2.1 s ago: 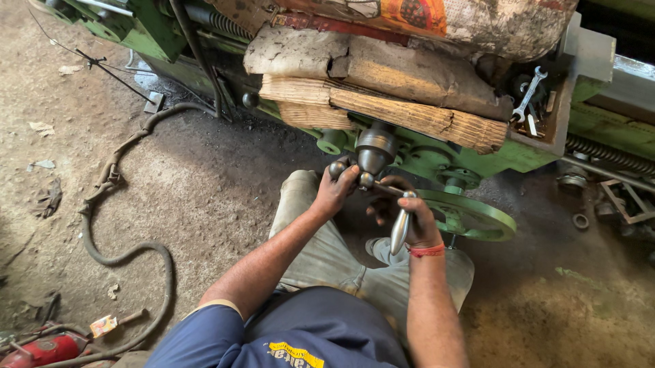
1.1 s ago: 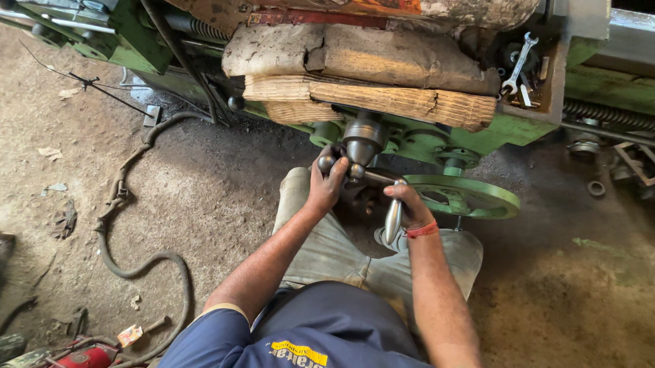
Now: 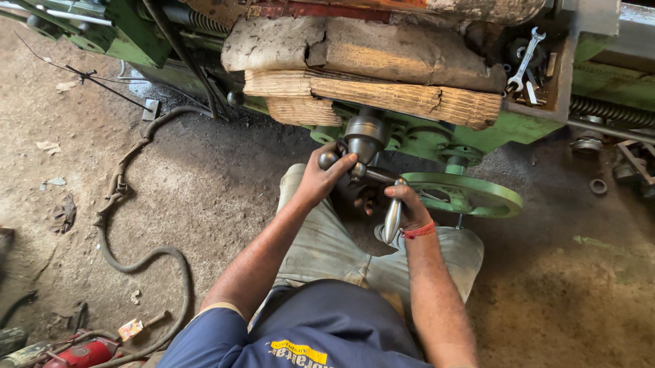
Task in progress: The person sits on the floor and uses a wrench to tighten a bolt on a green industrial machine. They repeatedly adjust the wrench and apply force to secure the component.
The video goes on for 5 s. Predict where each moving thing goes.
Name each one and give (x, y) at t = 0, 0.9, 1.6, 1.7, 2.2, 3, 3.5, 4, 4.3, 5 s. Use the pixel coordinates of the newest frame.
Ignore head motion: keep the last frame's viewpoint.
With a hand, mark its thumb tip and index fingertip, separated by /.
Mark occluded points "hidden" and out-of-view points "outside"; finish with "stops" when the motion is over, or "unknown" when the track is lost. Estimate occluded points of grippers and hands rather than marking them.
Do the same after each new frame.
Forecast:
left hand: (353, 158)/(352, 159) (354, 154)/(357, 143) (358, 152)/(359, 142) (358, 152)/(359, 143) (356, 154)/(344, 151) (358, 154)/(345, 148) (330, 136)/(336, 143) (341, 126)/(340, 147) stops
right hand: (391, 190)/(360, 174) (389, 190)/(359, 175) (390, 190)/(362, 175) (389, 190)/(362, 175) (387, 188)/(362, 174) (376, 188)/(367, 177) (371, 189)/(358, 172) (373, 190)/(351, 178) stops

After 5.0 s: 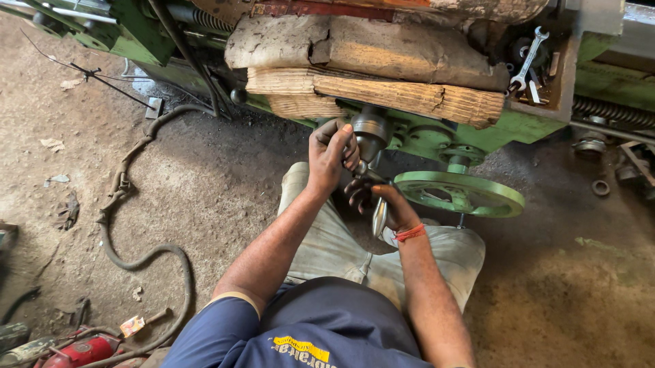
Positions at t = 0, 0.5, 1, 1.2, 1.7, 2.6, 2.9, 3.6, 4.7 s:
left hand: (346, 126)/(344, 145) (350, 126)/(347, 145) (353, 127)/(350, 146) (354, 128)/(351, 146) (357, 129)/(355, 146) (361, 131)/(359, 148) (363, 132)/(360, 147) (368, 134)/(364, 149) (376, 134)/(371, 147)
right hand: (377, 187)/(354, 181) (376, 189)/(353, 183) (375, 189)/(354, 185) (375, 188)/(357, 190) (373, 188)/(363, 204) (372, 189)/(352, 199) stops

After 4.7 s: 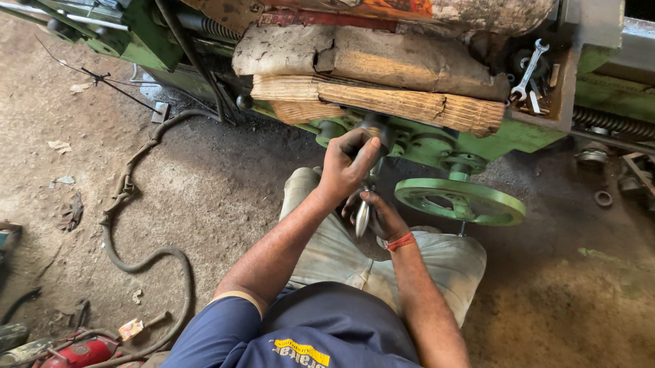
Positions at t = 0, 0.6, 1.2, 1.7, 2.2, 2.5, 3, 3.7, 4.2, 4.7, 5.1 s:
steel ball crank handle: (366, 179) (367, 180) (365, 180) (362, 171) (364, 159) stops
left hand: (377, 141)/(373, 154) (381, 143)/(374, 155) (383, 144)/(375, 156) (362, 149)/(369, 145) (363, 160)/(372, 152) (366, 162)/(381, 158) (368, 164)/(376, 152) (365, 165)/(377, 154) (364, 166)/(374, 167) stops
right hand: (367, 193)/(351, 201) (364, 194)/(350, 202) (363, 196)/(355, 194) (381, 181)/(383, 177) (367, 163)/(378, 163) (349, 161)/(363, 141) (347, 152)/(362, 152) (351, 150)/(363, 153) (353, 149)/(363, 152) (354, 150)/(366, 151) (355, 152)/(368, 150)

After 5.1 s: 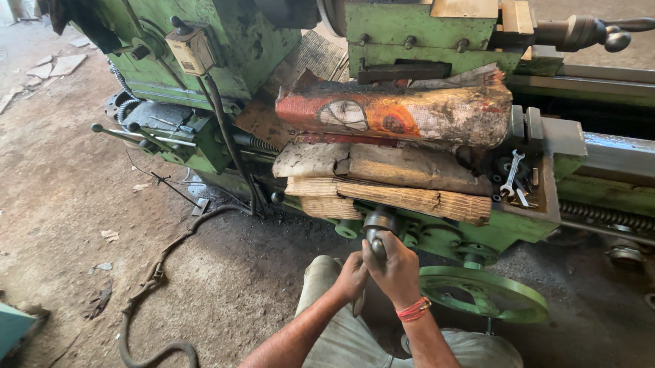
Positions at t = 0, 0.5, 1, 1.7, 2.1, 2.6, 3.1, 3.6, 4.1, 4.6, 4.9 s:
left hand: (375, 257)/(383, 261) (375, 259)/(382, 261) (375, 257)/(382, 258) (375, 258)/(378, 258) (374, 256)/(376, 257) (374, 256)/(374, 258) (374, 257)/(370, 258) (374, 258)/(364, 262) stops
right hand: (364, 241)/(376, 240) (366, 242)/(378, 240) (368, 243)/(379, 242) (368, 244)/(379, 241) (368, 243)/(380, 240) (369, 245)/(381, 242) (372, 245)/(381, 245) (373, 244)/(384, 249) (363, 246)/(390, 255) (374, 240)/(383, 247) (375, 240)/(384, 247)

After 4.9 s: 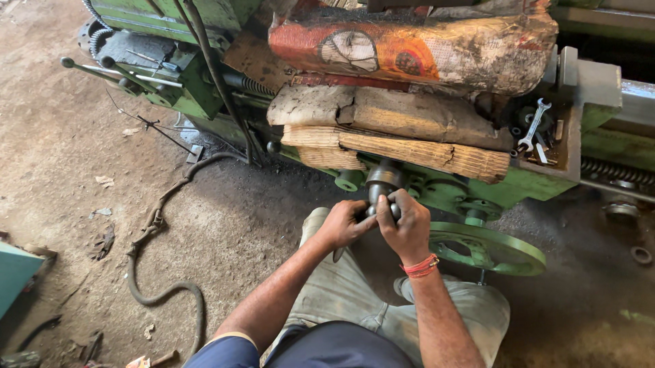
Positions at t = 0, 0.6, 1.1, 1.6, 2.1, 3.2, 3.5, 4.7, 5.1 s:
left hand: (378, 220)/(363, 217) (380, 221)/(367, 215) (380, 219)/(366, 211) (377, 214)/(366, 207) (377, 212)/(368, 213) (370, 201)/(364, 208) (371, 201)/(363, 207) stops

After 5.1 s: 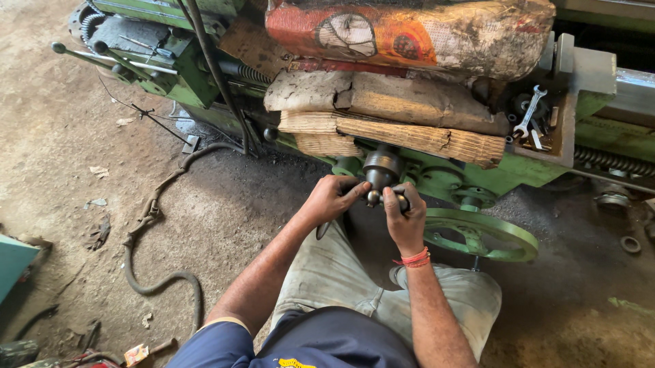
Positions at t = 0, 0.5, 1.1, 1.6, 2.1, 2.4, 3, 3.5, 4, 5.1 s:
left hand: (367, 186)/(357, 190) (362, 185)/(356, 189) (332, 173)/(342, 184) (333, 172)/(332, 196) (331, 172)/(332, 198) (331, 172)/(332, 199) (332, 171)/(332, 198) stops
right hand: (387, 190)/(391, 196) (389, 192)/(391, 201) (389, 190)/(392, 198) (386, 193)/(392, 207) (386, 195)/(391, 211) stops

